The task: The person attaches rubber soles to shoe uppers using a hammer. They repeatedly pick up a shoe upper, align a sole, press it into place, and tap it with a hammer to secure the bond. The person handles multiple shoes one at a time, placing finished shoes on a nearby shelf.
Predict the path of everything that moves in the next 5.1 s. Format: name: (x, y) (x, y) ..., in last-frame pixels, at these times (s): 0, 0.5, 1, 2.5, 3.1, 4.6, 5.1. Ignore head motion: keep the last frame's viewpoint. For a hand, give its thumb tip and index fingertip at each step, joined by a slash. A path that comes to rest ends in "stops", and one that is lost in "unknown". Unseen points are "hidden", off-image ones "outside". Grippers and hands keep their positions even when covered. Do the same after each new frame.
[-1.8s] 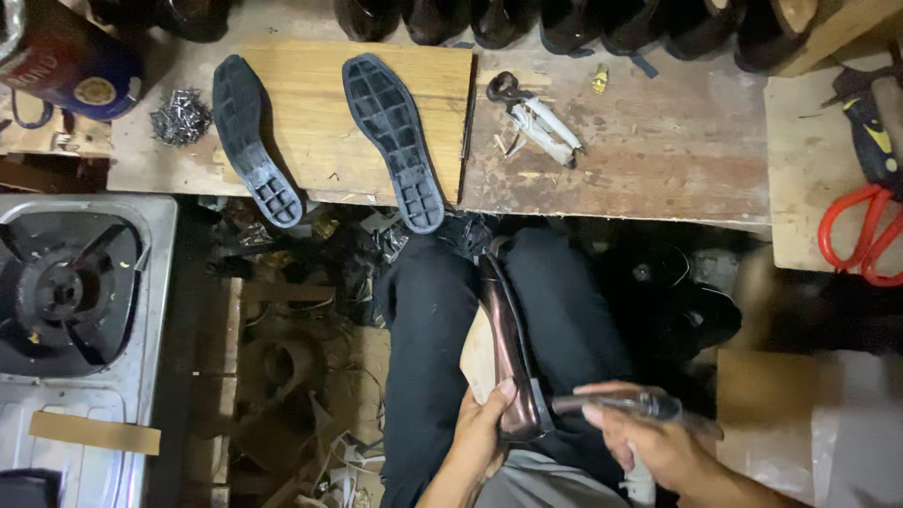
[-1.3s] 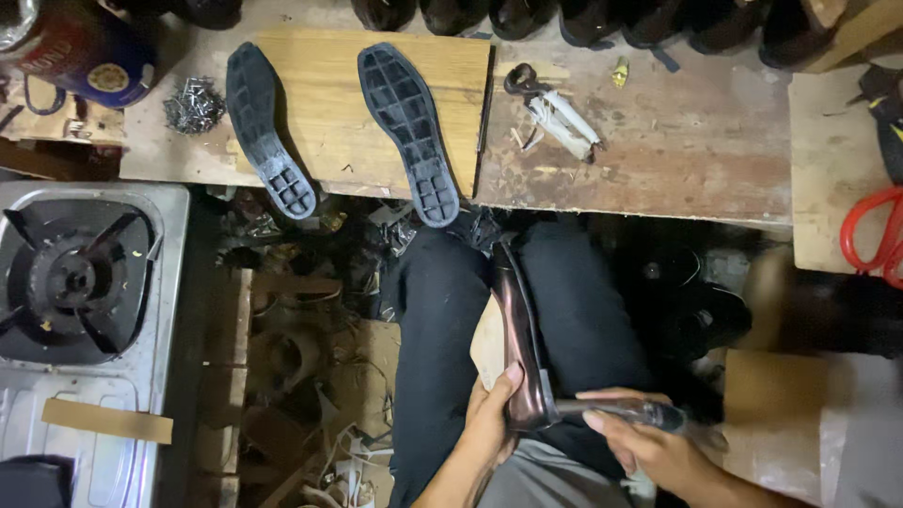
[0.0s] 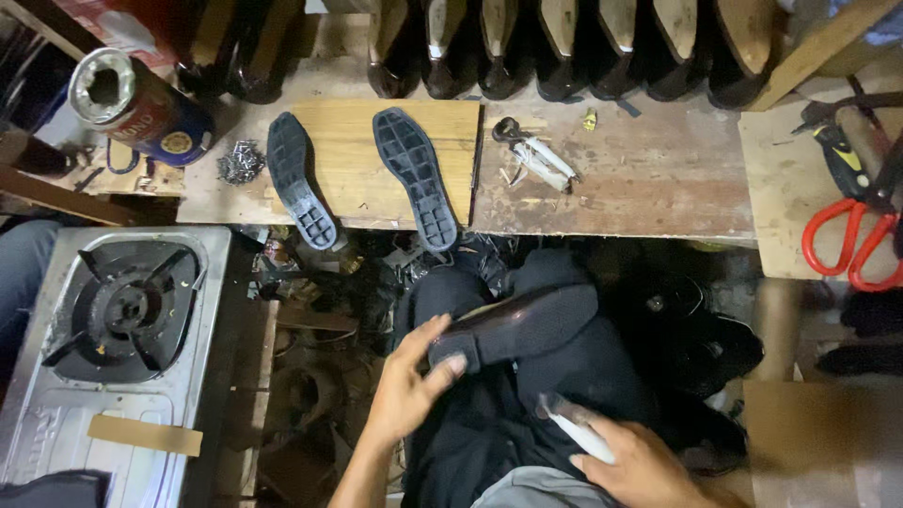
glossy brown shoe with black sole on a wooden last: (515, 327) (514, 316) (510, 322) (538, 308) (532, 283) (556, 323) (533, 312)
hammer with white wrapped handle: (581, 430) (552, 365) (574, 355) (598, 342) (727, 225) (729, 197) (729, 197)
left hand: (462, 367)/(450, 317) (457, 331)/(447, 294) (463, 338)/(460, 306) (508, 333)/(508, 264) (536, 346)/(500, 253) (516, 306)/(502, 261) (427, 264)/(460, 247)
right hand: (572, 458)/(563, 404) (544, 382)/(552, 353) (563, 372)/(571, 359) (602, 379)/(605, 382) (711, 254)/(739, 232) (607, 371)/(602, 322) (575, 373)/(583, 320)

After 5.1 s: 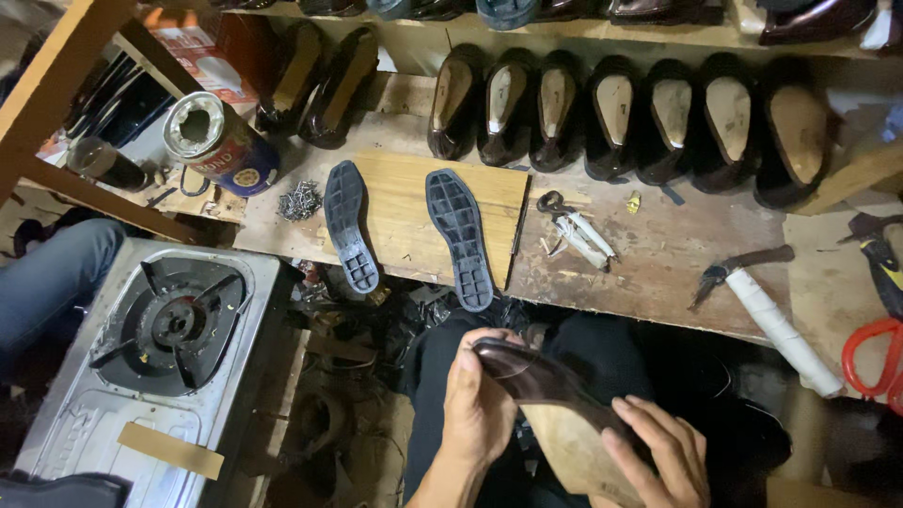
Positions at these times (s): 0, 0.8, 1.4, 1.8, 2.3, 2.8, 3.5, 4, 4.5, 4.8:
glossy brown shoe with black sole on a wooden last: (562, 415) (579, 391) (579, 382) (567, 458) outside outside (524, 468) (564, 400) (565, 408) (544, 365)
left hand: (463, 351)/(496, 337) (502, 347)/(526, 342) (500, 374)/(524, 358) (509, 473)/(542, 380) outside/(572, 449) outside/(589, 505) (423, 459)/(468, 378) (473, 380)/(481, 385) (475, 402)/(487, 390) (502, 417)/(516, 368)
right hand: (596, 482)/(611, 432) (639, 469)/(650, 388) (639, 438)/(645, 374) (613, 462)/(589, 404) outside/(589, 469) outside outside/(601, 461) (694, 399)/(626, 400) (699, 371)/(626, 386) (650, 360)/(634, 328)

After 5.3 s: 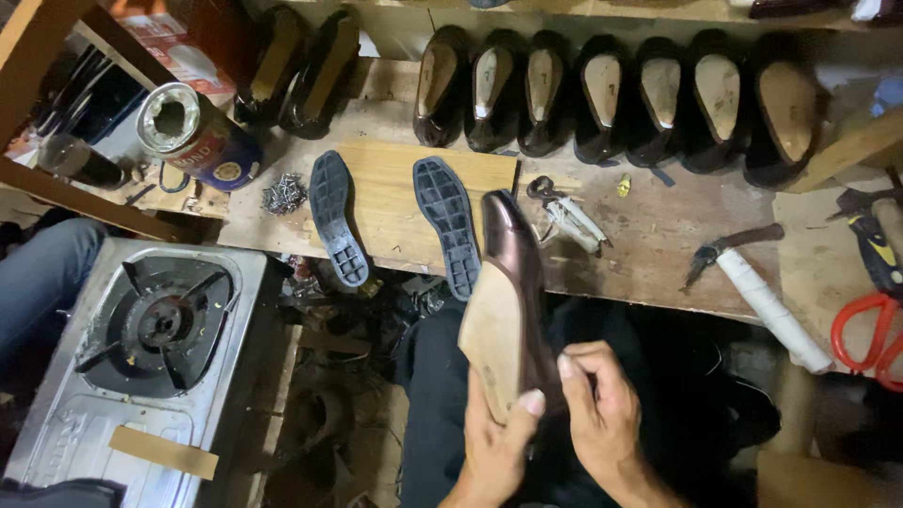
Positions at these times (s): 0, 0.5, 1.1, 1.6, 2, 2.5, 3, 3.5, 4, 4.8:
glossy brown shoe with black sole on a wooden last: (508, 310) (519, 314) (444, 265) (368, 110) (393, 71) (390, 92) stops
brown shoe upper with tan insole on a last: (320, 75) (320, 75) (320, 75) (320, 75) (320, 75) (320, 75) (318, 70) (356, 215) (501, 393) (532, 445)
left hand: (530, 394)/(500, 339) (531, 391)/(502, 342) (450, 326)/(430, 290) (380, 134)/(355, 109) (404, 73)/(372, 38) (383, 47)/(354, 28) (319, 49)/(296, 52) (323, 269)/(334, 253) (491, 420)/(475, 356) (546, 466)/(510, 382)
right hand: (567, 361)/(568, 358) (570, 353)/(574, 356) (589, 288)/(593, 263) (588, 227)/(593, 219) (588, 220)/(592, 212) (583, 217)/(589, 209) (584, 215)/(588, 208) (583, 222)/(589, 214) (528, 375)/(514, 344) (572, 417)/(542, 413)

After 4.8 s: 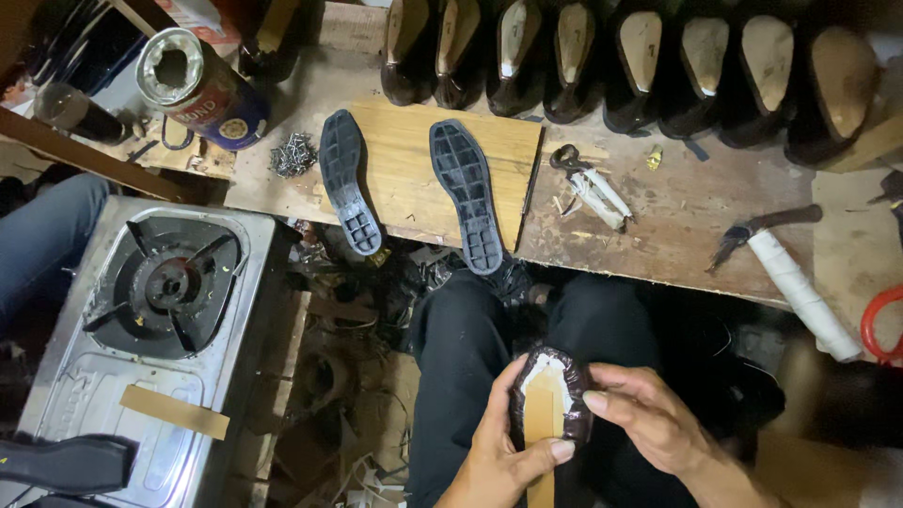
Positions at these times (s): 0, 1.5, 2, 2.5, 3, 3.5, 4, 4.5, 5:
brown shoe upper with tan insole on a last: (547, 423) (527, 428) (534, 429) (521, 427) (508, 414) (544, 422) (544, 401) (546, 408) (543, 408)
black rubber sole: (467, 195) (467, 195) (467, 195) (467, 195) (455, 171) (599, 312) (575, 453) (578, 459) (570, 468)
left hand: (566, 448)/(530, 361) (541, 402)/(521, 367) (553, 410)/(527, 380) (526, 395)/(509, 366) (502, 374)/(488, 344) (484, 373)/(500, 338) (501, 384)/(532, 358) (502, 401)/(536, 376) (523, 431)/(530, 383)
right hand: (594, 399)/(562, 393) (563, 404)/(544, 383) (571, 400)/(563, 396) (550, 349)/(540, 332) (441, 238)/(450, 192) (604, 317)/(587, 294) (595, 461)/(590, 455) (597, 464)/(590, 463) (594, 474)/(589, 468)

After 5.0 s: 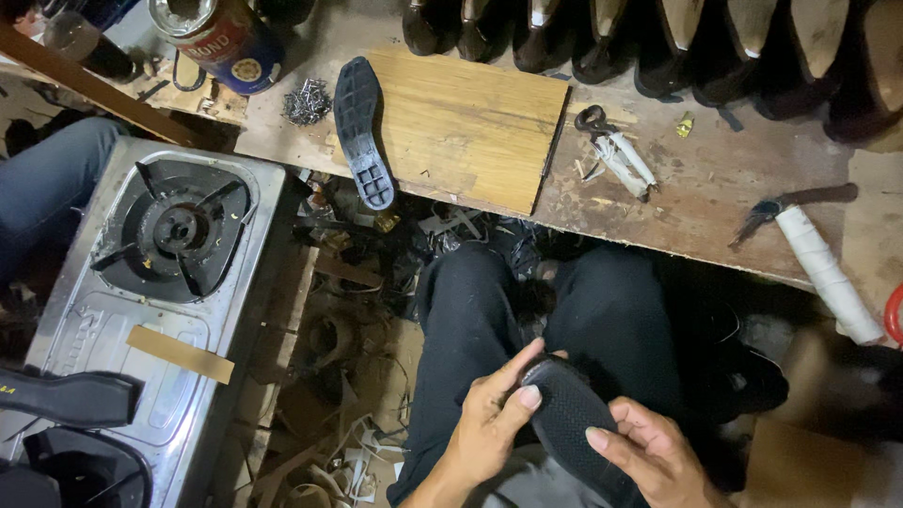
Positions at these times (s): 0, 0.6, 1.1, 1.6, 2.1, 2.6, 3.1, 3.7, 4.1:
brown shoe upper with tan insole on a last: (553, 370) (544, 402) (551, 409) (551, 411) (555, 416) (554, 415) (548, 418) (551, 351) (547, 351)
black rubber sole: (576, 430) (549, 447) (544, 452) (542, 452) (545, 459) (542, 460) (534, 467) (570, 396) (557, 406)
left hand: (532, 389)/(542, 345) (508, 405)/(510, 372) (511, 423)/(518, 388) (519, 410)/(523, 398) (529, 427)/(534, 406) (528, 439)/(527, 407) (525, 434)/(514, 418) (512, 436)/(498, 407) (515, 414)/(511, 386)
right hand: (598, 439)/(592, 434) (565, 461)/(562, 454) (561, 461)/(559, 455) (557, 459)/(560, 455) (555, 462)/(558, 456) (551, 461)/(554, 456) (543, 463)/(549, 461) (612, 377)/(609, 357) (579, 379)/(583, 353)

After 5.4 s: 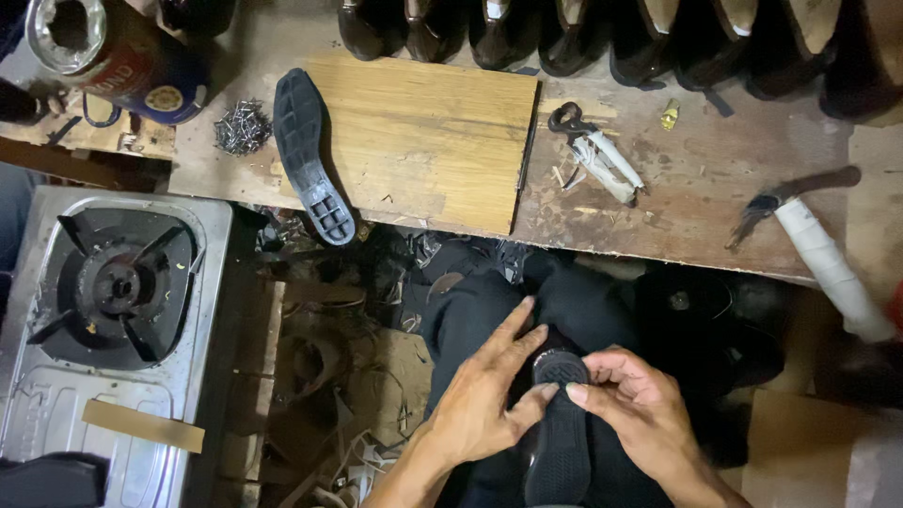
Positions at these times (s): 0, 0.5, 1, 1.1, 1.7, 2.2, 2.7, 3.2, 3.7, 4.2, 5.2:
brown shoe upper with tan insole on a last: (543, 388) (546, 416) (549, 447) (547, 447) (539, 472) (533, 479) (521, 470) (513, 473) (510, 477) (509, 503) (545, 507)
black rubber sole: (559, 428) (572, 472) outside outside outside outside (514, 507) outside outside outside outside
left hand: (546, 395)/(536, 328) (572, 455)/(557, 402) (553, 497)/(546, 440) (555, 507)/(542, 458) outside/(540, 476) outside/(531, 497) outside/(503, 477) outside/(494, 498) outside/(472, 503) outside outside/(553, 487)
right hand: (578, 392)/(580, 368) (593, 441)/(592, 411) (574, 492)/(581, 462) (570, 491)/(579, 462) outside/(567, 490) (533, 507)/(554, 494) outside/(548, 490) (525, 501)/(545, 498) outside outside outside

